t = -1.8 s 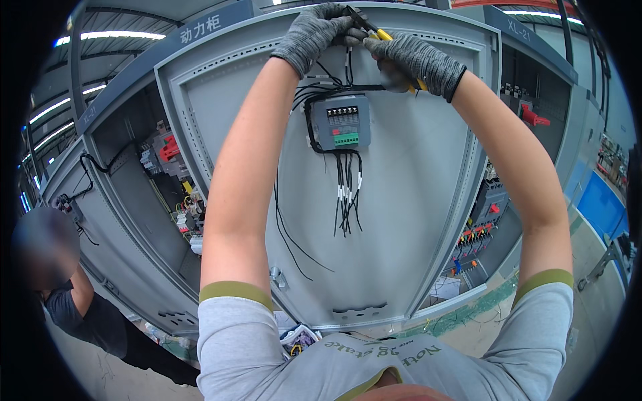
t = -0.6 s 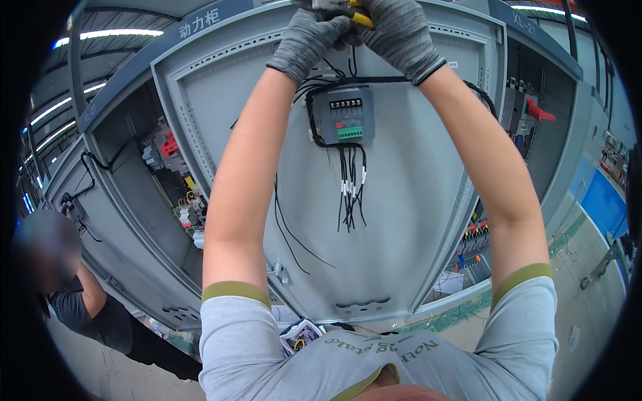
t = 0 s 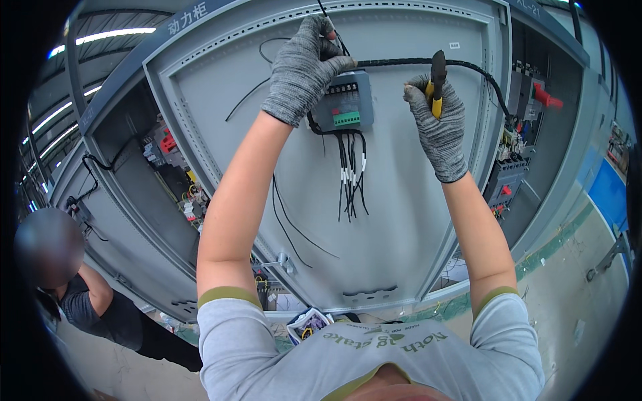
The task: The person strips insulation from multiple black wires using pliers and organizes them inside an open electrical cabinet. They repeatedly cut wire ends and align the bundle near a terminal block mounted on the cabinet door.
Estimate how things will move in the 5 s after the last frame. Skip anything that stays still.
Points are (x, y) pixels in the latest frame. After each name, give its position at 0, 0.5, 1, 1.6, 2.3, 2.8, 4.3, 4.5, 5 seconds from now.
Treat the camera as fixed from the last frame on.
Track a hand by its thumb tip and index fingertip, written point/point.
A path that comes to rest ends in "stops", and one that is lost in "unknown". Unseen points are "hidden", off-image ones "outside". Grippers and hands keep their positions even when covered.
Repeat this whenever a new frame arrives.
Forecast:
yellow-handled pliers: (436, 83) (431, 74) outside outside outside outside outside outside outside
left hand: (352, 62)/(331, 40) (348, 66)/(332, 45) (325, 16)/(328, 9) (340, 32)/(331, 18) (322, 15)/(316, 13) outside (336, 9)/(331, 5) (345, 24)/(338, 18) (333, 12)/(332, 11)
right hand: (404, 90)/(408, 85) (398, 86)/(401, 81) (350, 3)/outside outside (317, 5)/(311, 1) outside outside outside outside

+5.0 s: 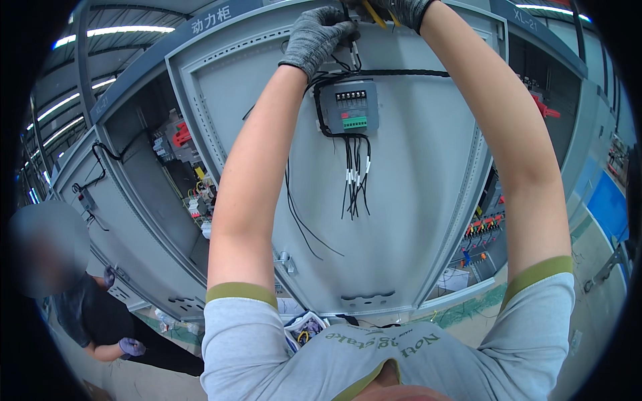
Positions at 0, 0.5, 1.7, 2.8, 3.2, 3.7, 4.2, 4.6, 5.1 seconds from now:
yellow-handled pliers: (370, 9) (390, 9) outside outside outside (360, 17) (366, 17) outside outside
left hand: (351, 23)/(349, 22) (295, 55)/(291, 40) (342, 8)/outside (352, 13)/(344, 6) (341, 13)/(338, 3) (335, 22)/(341, 11) (331, 19)/(339, 8) (342, 9)/(346, 1) (342, 5)/(344, 2)
right hand: outside/(352, 1) outside outside (340, 0)/outside (352, 18)/(355, 10) (344, 44)/(352, 29) (343, 35)/(352, 33) (341, 12)/outside (348, 6)/outside

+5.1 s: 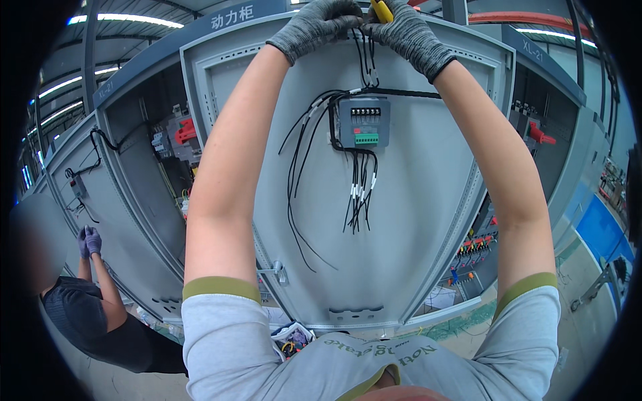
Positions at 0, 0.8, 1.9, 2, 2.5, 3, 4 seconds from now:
left hand: (361, 24)/(363, 20) (345, 21)/(364, 11) (361, 19)/(361, 15) (361, 22)/(360, 17) (362, 59)/(361, 58) (366, 80)/(362, 75) (370, 42)/(368, 31)
right hand: (366, 25)/(373, 14) (369, 30)/(371, 14) (368, 18)/(373, 6) (369, 19)/(373, 7) (371, 16)/(376, 3) (366, 10)/(372, 1) (366, 22)/(373, 14)

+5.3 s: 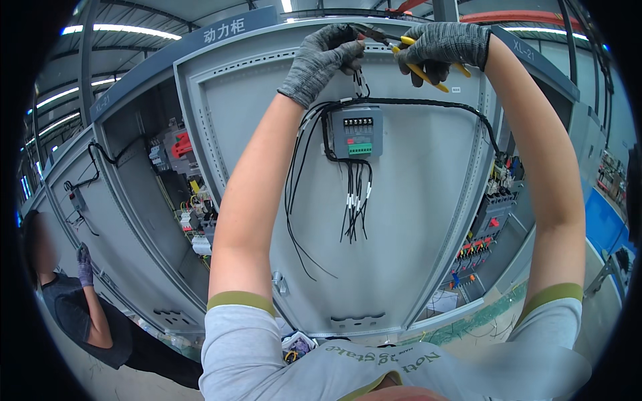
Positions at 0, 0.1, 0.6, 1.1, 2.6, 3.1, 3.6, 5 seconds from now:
yellow-handled pliers: (396, 44) (394, 45) (392, 43) (387, 48) hidden (373, 39) (366, 37) (401, 27)
left hand: (361, 44)/(362, 39) (362, 47)/(363, 40) (362, 47)/(365, 36) (361, 43)/(363, 36) (365, 38)/(368, 32) (365, 35)/(366, 26) (322, 74)/(328, 63) (357, 25)/(364, 28)
right hand: (395, 62)/(409, 69) (394, 64)/(408, 70) (389, 59)/(406, 68) (378, 65)/(396, 72) (361, 22)/(362, 13) (359, 51)/(361, 43) (351, 50)/(356, 37) (396, 32)/(400, 20)

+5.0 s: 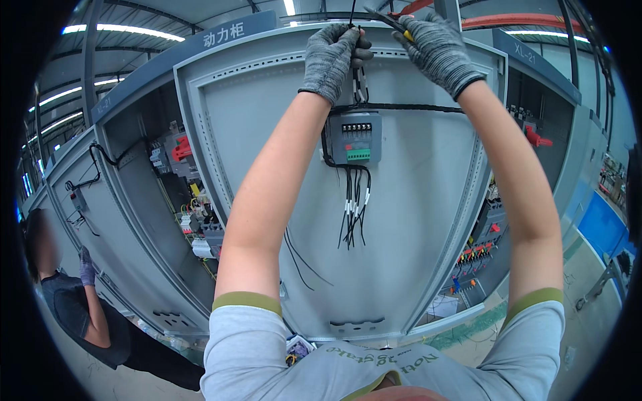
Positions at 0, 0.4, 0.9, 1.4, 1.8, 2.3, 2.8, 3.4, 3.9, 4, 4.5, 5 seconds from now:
yellow-handled pliers: (402, 31) (403, 30) (408, 37) (392, 37) (378, 47) (371, 41) (363, 36) (360, 34) (364, 33) (365, 33) (356, 21) (369, 16)
left hand: (358, 29)/(365, 32) (364, 29)/(369, 33) (371, 30)/(375, 34) (362, 31)/(365, 31) (337, 81)/(329, 72) (311, 98)/(310, 91) (341, 61)/(351, 41) (353, 94)/(339, 80) (357, 90)/(354, 83) (356, 86)/(354, 80) (358, 87)/(355, 79) (355, 41)/(351, 40)
right hand: (397, 36)/(401, 23) (418, 28)/(415, 20) (408, 40)/(404, 25) (373, 50)/(374, 46) (355, 51)/(363, 49) (354, 52)/(363, 43) (345, 56)/(351, 42) (347, 49)/(353, 38) (350, 49)/(359, 38) (350, 51)/(359, 39) (342, 40)/(344, 34) (346, 30)/(357, 24)

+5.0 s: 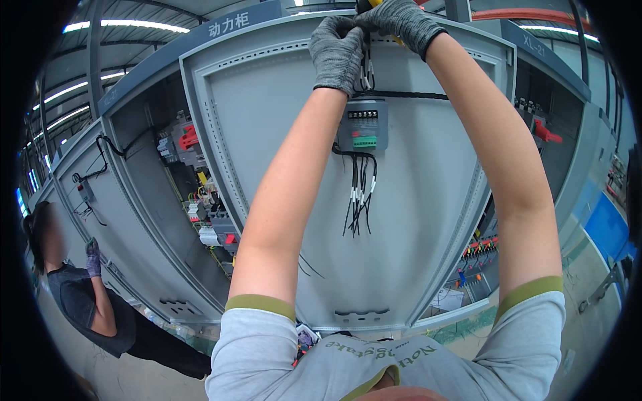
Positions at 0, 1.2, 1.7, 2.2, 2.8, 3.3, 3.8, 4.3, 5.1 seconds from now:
yellow-handled pliers: (375, 4) (400, 12) (411, 15) (369, 32) (366, 30) (364, 28) (361, 22) (368, 21) (370, 19)
left hand: (362, 29)/(358, 28) (365, 25)/(363, 16) (357, 25)/(355, 19) (351, 23)/(351, 17) (305, 121)/(294, 112) (329, 38)/(343, 32) (342, 30)/(350, 22) (344, 51)/(340, 43) (342, 10)/(344, 16)
right hand: (352, 18)/(363, 12) (415, 12)/(411, 7) (393, 25)/(401, 22) (350, 43)/(353, 22) (352, 41)/(362, 29) (351, 41)/(354, 30) (346, 35)/(345, 25) (347, 40)/(357, 31) (344, 36)/(346, 26)

